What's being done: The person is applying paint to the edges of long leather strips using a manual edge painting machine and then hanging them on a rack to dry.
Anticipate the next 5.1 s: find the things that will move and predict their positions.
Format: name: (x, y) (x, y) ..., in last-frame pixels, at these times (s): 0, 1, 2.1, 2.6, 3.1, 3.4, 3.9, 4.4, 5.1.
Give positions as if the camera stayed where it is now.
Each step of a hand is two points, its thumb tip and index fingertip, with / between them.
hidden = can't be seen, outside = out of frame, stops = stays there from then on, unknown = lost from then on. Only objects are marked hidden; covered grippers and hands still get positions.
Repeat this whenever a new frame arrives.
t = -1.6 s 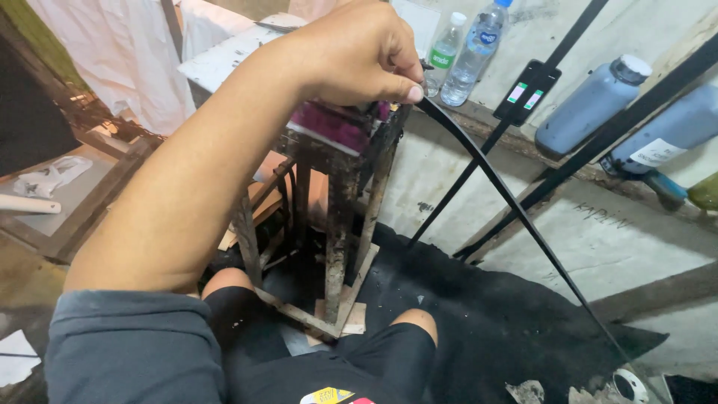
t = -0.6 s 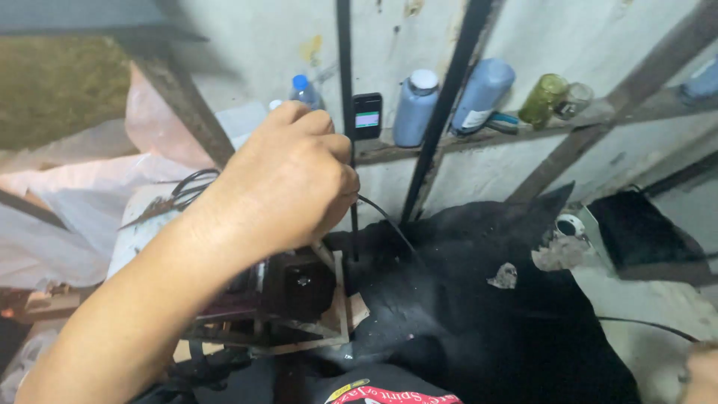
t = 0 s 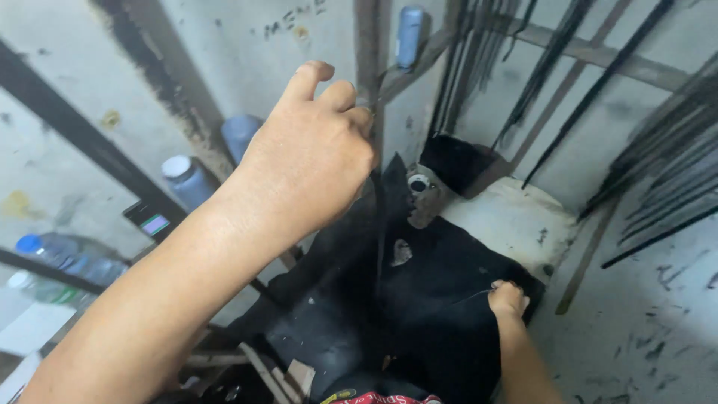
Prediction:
long black leather strip: (379, 269) (599, 244) (669, 91) outside outside outside outside outside outside
left hand: (339, 152)/(336, 171) (658, 133)/(643, 128) outside outside outside outside outside outside outside
right hand: (498, 288)/(492, 285) (638, 158)/(642, 155) outside outside outside outside outside outside outside

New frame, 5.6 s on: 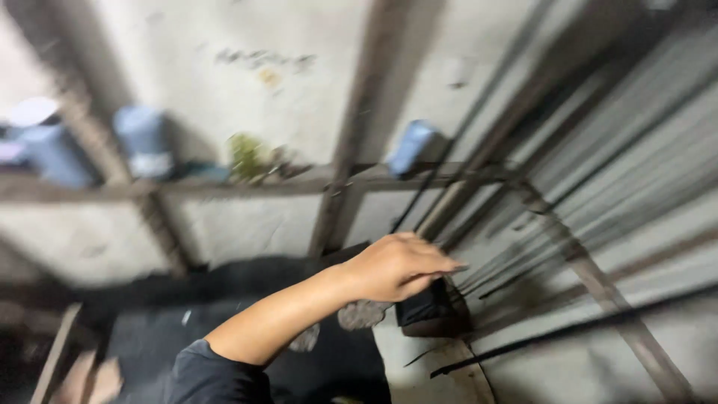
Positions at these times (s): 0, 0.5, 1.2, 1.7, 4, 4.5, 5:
left hand: (438, 277)/(459, 267) outside outside outside outside outside outside

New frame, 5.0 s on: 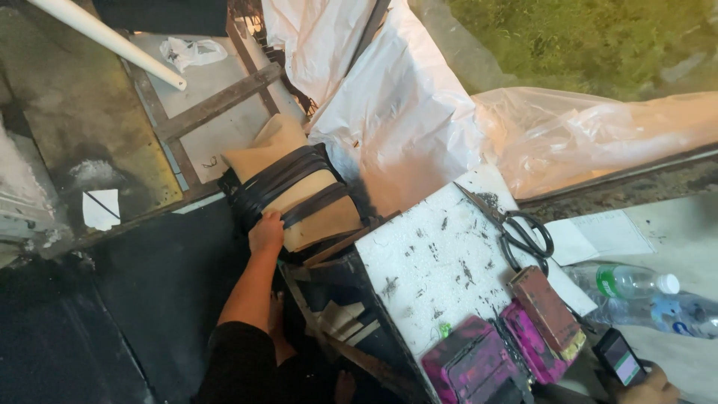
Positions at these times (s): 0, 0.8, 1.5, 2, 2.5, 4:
long black leather strip: (312, 204) (326, 195) (297, 319) (316, 400) (327, 394) (500, 393)
left hand: (282, 222)/(278, 223) (266, 219)/(259, 213) (274, 296)/(270, 271) outside/(323, 397) (304, 336)/(316, 312) (360, 199)/(358, 193)

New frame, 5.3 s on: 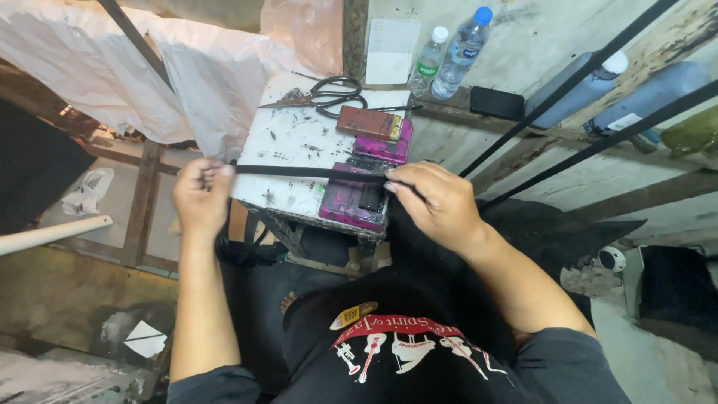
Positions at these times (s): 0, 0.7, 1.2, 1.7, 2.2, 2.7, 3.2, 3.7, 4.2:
long black leather strip: (264, 171) (250, 173) (246, 169) (249, 169) (260, 166) (266, 165) (268, 166) (272, 165) (274, 167)
left hand: (226, 171)/(219, 168) (340, 185)/(342, 181) (331, 177)/(331, 176) (335, 179)/(335, 177) (358, 181)/(360, 179) (362, 182)/(363, 180) stops
right hand: (394, 182)/(390, 177) (382, 183)/(376, 182) (373, 186)/(369, 184) (375, 181)/(373, 184) (396, 182)/(398, 186) (419, 186)/(419, 191) (446, 197)/(445, 196) (484, 204)/(484, 200) (526, 220)/(522, 223)

